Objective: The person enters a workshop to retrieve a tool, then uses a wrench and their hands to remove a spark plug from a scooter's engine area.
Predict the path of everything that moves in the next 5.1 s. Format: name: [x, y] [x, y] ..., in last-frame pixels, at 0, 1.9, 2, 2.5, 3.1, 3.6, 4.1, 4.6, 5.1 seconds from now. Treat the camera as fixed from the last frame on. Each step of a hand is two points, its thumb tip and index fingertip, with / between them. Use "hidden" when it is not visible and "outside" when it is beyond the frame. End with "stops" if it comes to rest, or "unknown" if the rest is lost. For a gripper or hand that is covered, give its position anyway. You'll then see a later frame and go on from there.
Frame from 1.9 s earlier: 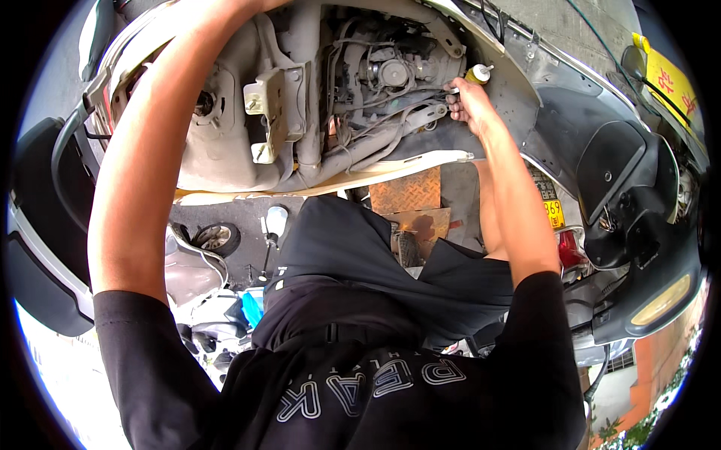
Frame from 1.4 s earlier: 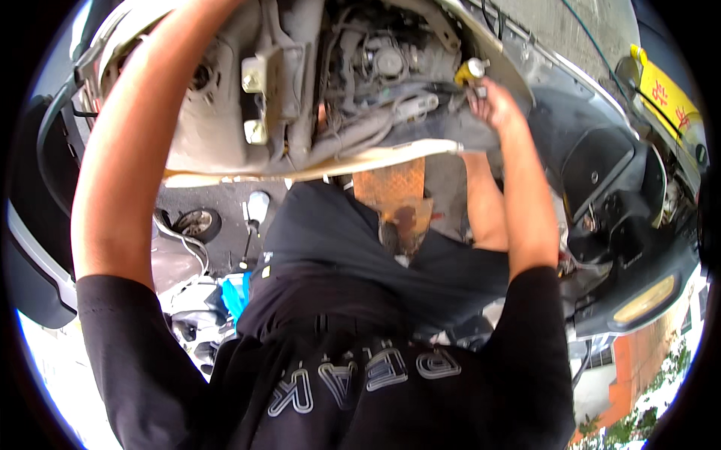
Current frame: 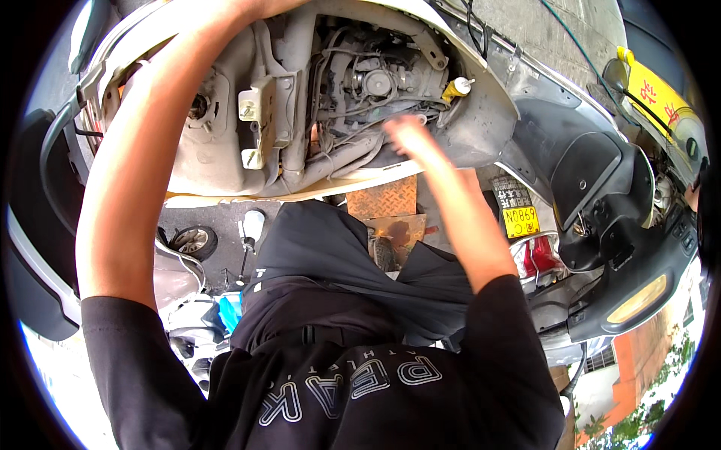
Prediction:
silver ratcheting wrench: hidden [449, 104] [443, 108] [439, 117] [450, 103] [437, 109] [436, 102] hidden hidden
right hand: [381, 116]/[384, 122] [436, 92]/[428, 97] [455, 98]/[445, 100] [449, 107]/[440, 110] [460, 97]/[450, 99] [434, 101]/[428, 103] [441, 96]/[428, 99] [406, 105]/[403, 112] [402, 106]/[400, 111]

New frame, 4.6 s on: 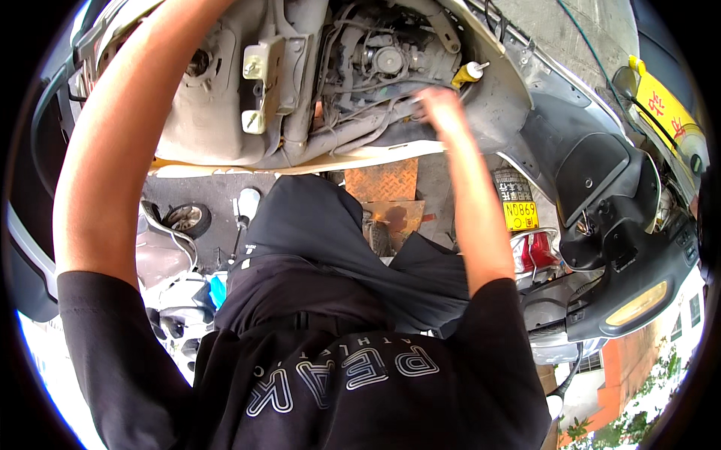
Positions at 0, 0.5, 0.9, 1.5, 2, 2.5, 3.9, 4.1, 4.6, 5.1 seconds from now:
silver ratcheting wrench: hidden hidden hidden hidden [519, 194] [482, 158] [454, 144] stops
yellow squeeze bottle with white nozzle: [467, 74] [467, 74] [467, 74] [467, 74] [467, 74] [467, 74] [467, 74] [473, 80] [469, 86] [506, 235]
left hand: outside outside outside outside outside outside [435, 96]/[442, 92] [444, 89]/[450, 83] [447, 76]/[447, 57] [462, 217]/[479, 202]
right hand: [424, 90]/[420, 96] [420, 90]/[417, 95] [372, 104]/[382, 105] [434, 94]/[431, 99] [529, 245]/[526, 238] [482, 168]/[481, 161] [543, 320]/[544, 322] [544, 324]/[545, 324] [545, 322]/[542, 321] [542, 319]/[543, 318]

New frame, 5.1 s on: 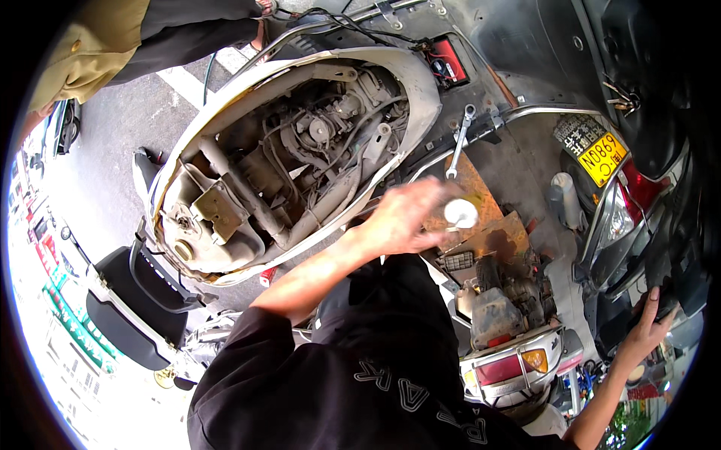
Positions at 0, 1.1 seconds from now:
left hand: [442, 220]/[445, 192] [371, 107]/[365, 107]

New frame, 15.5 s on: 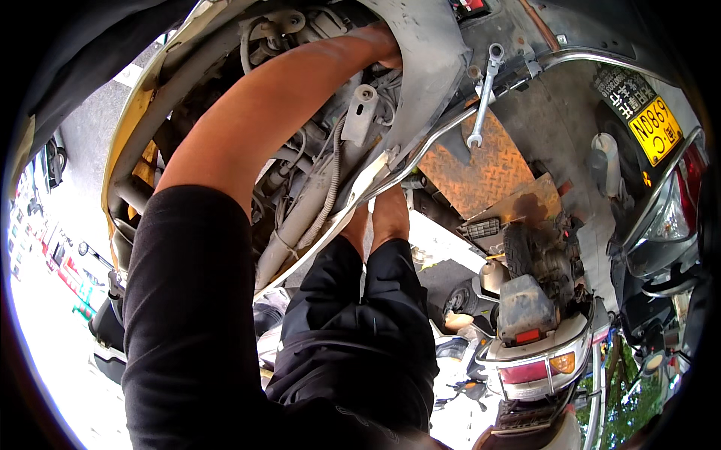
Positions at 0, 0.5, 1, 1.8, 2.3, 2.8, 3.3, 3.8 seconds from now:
spark plug: hidden hidden hidden [256, 419] [230, 417] [236, 420] [240, 417] [247, 412]
left hand: [405, 63]/[409, 49] [397, 70]/[395, 58] [350, 53]/[339, 38] [252, 425]/[241, 404] [234, 420]/[226, 411] [236, 419]/[232, 412] [248, 416]/[238, 409] [254, 414]/[241, 406]

